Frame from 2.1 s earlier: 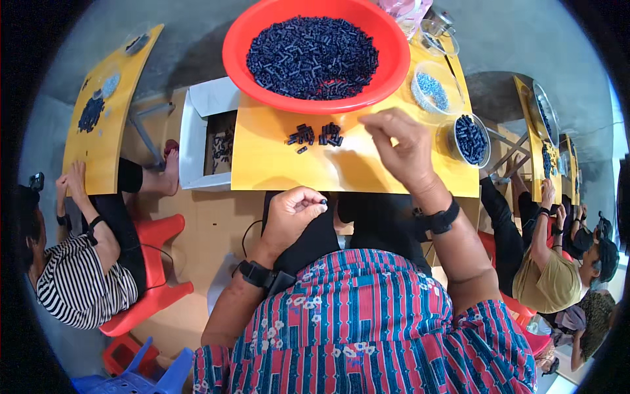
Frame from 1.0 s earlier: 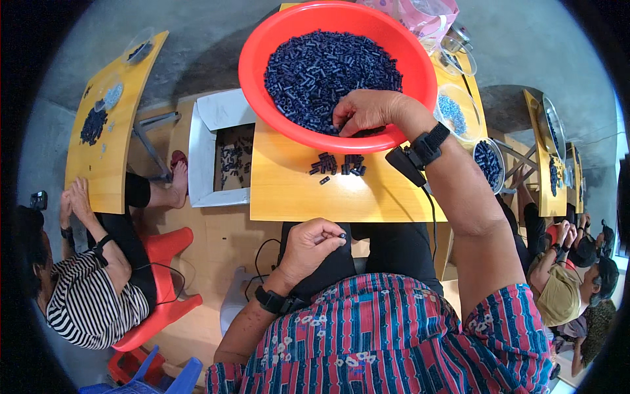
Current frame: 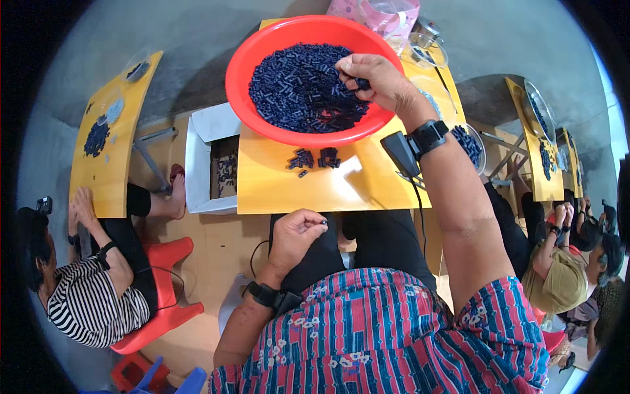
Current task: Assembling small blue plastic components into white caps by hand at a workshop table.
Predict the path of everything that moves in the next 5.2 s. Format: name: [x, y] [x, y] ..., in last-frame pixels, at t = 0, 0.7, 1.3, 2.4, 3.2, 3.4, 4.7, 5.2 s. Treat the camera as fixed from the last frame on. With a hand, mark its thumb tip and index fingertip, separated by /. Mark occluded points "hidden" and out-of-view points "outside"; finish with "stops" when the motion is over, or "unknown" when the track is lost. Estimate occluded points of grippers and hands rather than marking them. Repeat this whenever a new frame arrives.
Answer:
handful of dark blue plastic tubes: [359, 83] [424, 106] [412, 147] hidden [363, 161] [355, 157] stops
small dark blue plastic tube: [324, 223] [345, 189] [368, 181] [339, 170] [293, 159] [296, 156] [319, 188] [327, 178]
small dark plastic insert: hidden hidden hidden hidden hidden [337, 161] [339, 157] [335, 185]
left hand: [324, 228]/[323, 222] [341, 192]/[342, 185] [366, 184]/[366, 178] [337, 173]/[336, 166] [296, 165]/[291, 158] [295, 161]/[291, 153] [315, 192]/[315, 188] [325, 183]/[325, 177]
right hand: [340, 66]/[337, 72] [407, 71]/[393, 68] [406, 125]/[396, 128] [345, 157]/[350, 149] [366, 144]/[361, 135] [383, 138]/[372, 127] [349, 163]/[351, 163] [342, 185]/[341, 180]

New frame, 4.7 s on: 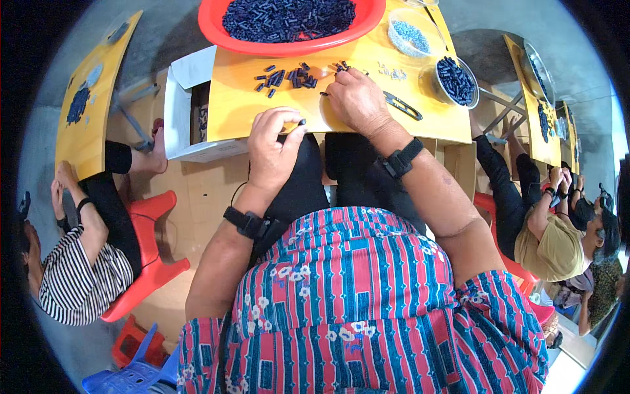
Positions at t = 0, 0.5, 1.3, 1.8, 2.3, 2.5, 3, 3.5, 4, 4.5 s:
small dark blue plastic tube: [301, 122] [309, 111] [312, 108] [314, 111] [313, 110] [313, 109] [314, 111] stops
small dark plastic insert: [324, 94] [319, 118] [322, 106] stops
left hand: [297, 127]/[296, 121] [308, 117]/[308, 110] [310, 116]/[310, 110] [314, 120]/[314, 113] [314, 117]/[312, 114] [314, 117]/[311, 114] [314, 117]/[315, 114] stops
right hand: [334, 99]/[337, 99] [327, 118]/[326, 111] [328, 107]/[324, 106] [326, 105]/[324, 104] [332, 109]/[325, 101] [332, 111]/[323, 103] [331, 112]/[317, 102] [330, 109]/[315, 99] [325, 107]/[321, 106] [325, 106]/[318, 107]

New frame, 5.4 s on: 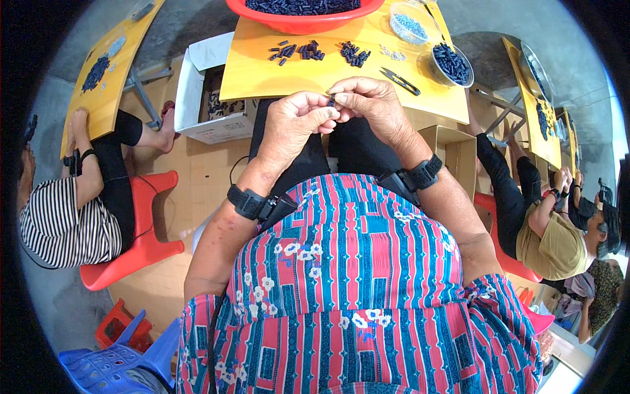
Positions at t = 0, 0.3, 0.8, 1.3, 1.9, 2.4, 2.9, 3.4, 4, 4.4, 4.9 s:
small dark blue plastic tube: [331, 102] [330, 102] [328, 99] [330, 104] [327, 100] hidden hidden hidden [331, 121] hidden hidden
left hand: [328, 108]/[331, 105] [328, 108]/[331, 105] [327, 107]/[327, 105] [329, 110]/[330, 108] [327, 109]/[323, 105] [330, 103]/[327, 97] [334, 113]/[328, 109] [327, 128]/[326, 122] [327, 124]/[327, 124] [309, 136]/[313, 126] [303, 144]/[306, 137]
right hand: [338, 96]/[330, 93] [337, 98]/[330, 95] [339, 94]/[329, 88] [335, 96]/[329, 97] [343, 87]/[331, 103] [335, 89]/[329, 103] [333, 105]/[342, 107] [329, 120]/[338, 121] [330, 130]/[325, 119] [442, 65]/[439, 54] [444, 63]/[439, 54]

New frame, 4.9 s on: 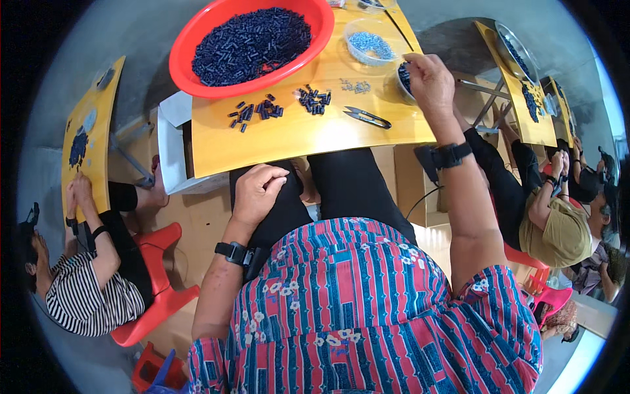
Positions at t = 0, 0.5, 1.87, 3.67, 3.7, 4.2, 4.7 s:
small dark blue plastic tube: hidden [328, 112] [306, 141] hidden hidden [286, 175] [288, 176]
left hand: [281, 180]/[283, 173] [282, 181]/[284, 175] [292, 163]/[292, 152] [296, 173]/[296, 167] [297, 174]/[296, 168] [285, 180]/[285, 176] [286, 182]/[286, 177]
right hand: [411, 69]/[405, 60] [338, 113]/[332, 105] [309, 146]/[304, 136] [304, 170]/[295, 166] [305, 171]/[296, 167] [381, 98]/[376, 95] [382, 101]/[377, 97]

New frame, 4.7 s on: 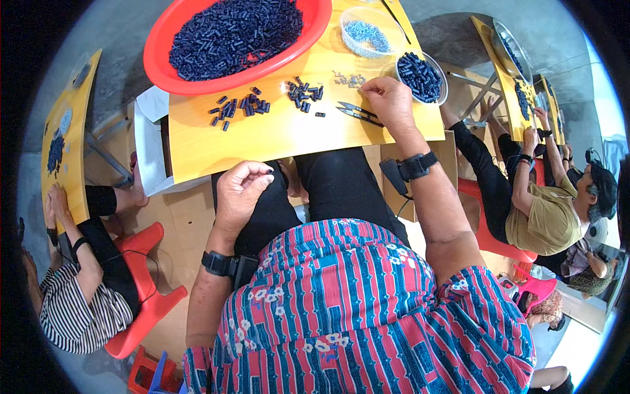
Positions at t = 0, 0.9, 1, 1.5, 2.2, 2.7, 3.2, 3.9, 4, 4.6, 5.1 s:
small dark blue plastic tube: [270, 171] [269, 167] [270, 166] [269, 163] [269, 162] [275, 156] [275, 160] [274, 160] [274, 161] [274, 161] [267, 166]
left hand: [268, 178]/[268, 173] [267, 172]/[266, 168] [268, 172]/[267, 167] [267, 170]/[267, 165] [268, 169]/[267, 164] [273, 164]/[274, 157] [273, 167]/[274, 161] [278, 169]/[278, 165] [278, 168]/[277, 166] [270, 162]/[272, 158] [266, 172]/[266, 169]
right hand: [369, 92]/[364, 88] [365, 89]/[368, 88] [365, 90]/[369, 89] [365, 95]/[365, 94] [366, 94]/[368, 94] [299, 138]/[292, 137] [282, 157]/[273, 143] [285, 176]/[271, 167] [283, 172]/[269, 163] [280, 157]/[272, 156] [316, 124]/[314, 119]

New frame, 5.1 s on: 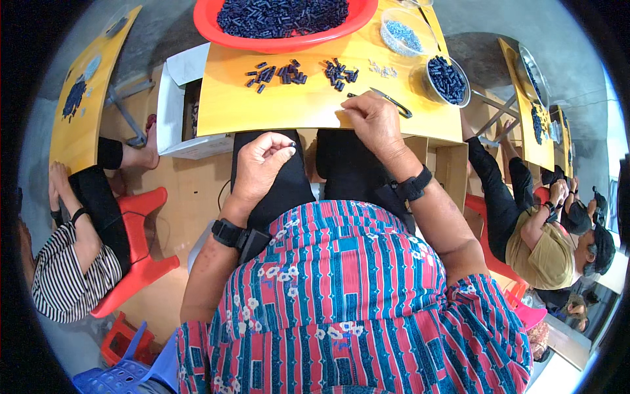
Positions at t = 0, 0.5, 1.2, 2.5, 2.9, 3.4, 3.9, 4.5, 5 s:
small dark plastic insert: [351, 96] [349, 98] [362, 74] [325, 128] [311, 137] [305, 147] [305, 150] [302, 151] hidden
left hand: [290, 151]/[290, 147] [288, 154]/[288, 149] [289, 156]/[289, 150] [295, 147]/[296, 142] [297, 148]/[298, 142] [300, 150]/[300, 144] stops
right hand: [347, 112]/[346, 107] [354, 101]/[351, 99] [366, 80]/[367, 77] [330, 115]/[328, 119] [316, 130]/[309, 128] [313, 139]/[309, 133] [311, 140]/[309, 135] [312, 142]/[311, 134] [308, 142]/[307, 140]

